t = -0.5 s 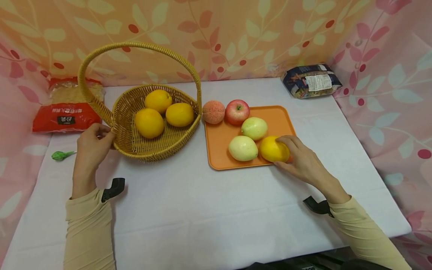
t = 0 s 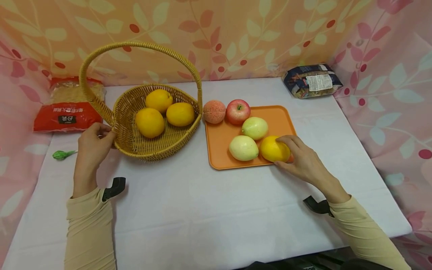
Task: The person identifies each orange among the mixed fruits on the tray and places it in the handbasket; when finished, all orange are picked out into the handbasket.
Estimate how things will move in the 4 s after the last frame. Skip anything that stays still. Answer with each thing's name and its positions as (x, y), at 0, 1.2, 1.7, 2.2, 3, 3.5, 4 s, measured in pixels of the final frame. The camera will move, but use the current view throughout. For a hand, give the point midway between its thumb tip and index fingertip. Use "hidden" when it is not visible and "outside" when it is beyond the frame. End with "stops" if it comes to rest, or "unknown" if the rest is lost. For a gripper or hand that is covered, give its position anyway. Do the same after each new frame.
yellow-orange citrus fruit: (274, 149) (264, 132) (244, 125) (221, 123) (177, 120) (167, 128) (163, 133)
right hand: (278, 153) (269, 136) (247, 130) (223, 128) (175, 122) (163, 126) (159, 133)

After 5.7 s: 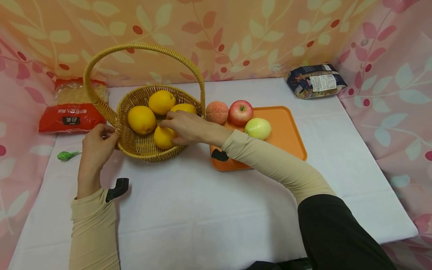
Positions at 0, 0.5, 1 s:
right hand: (165, 133) (168, 132) (194, 129)

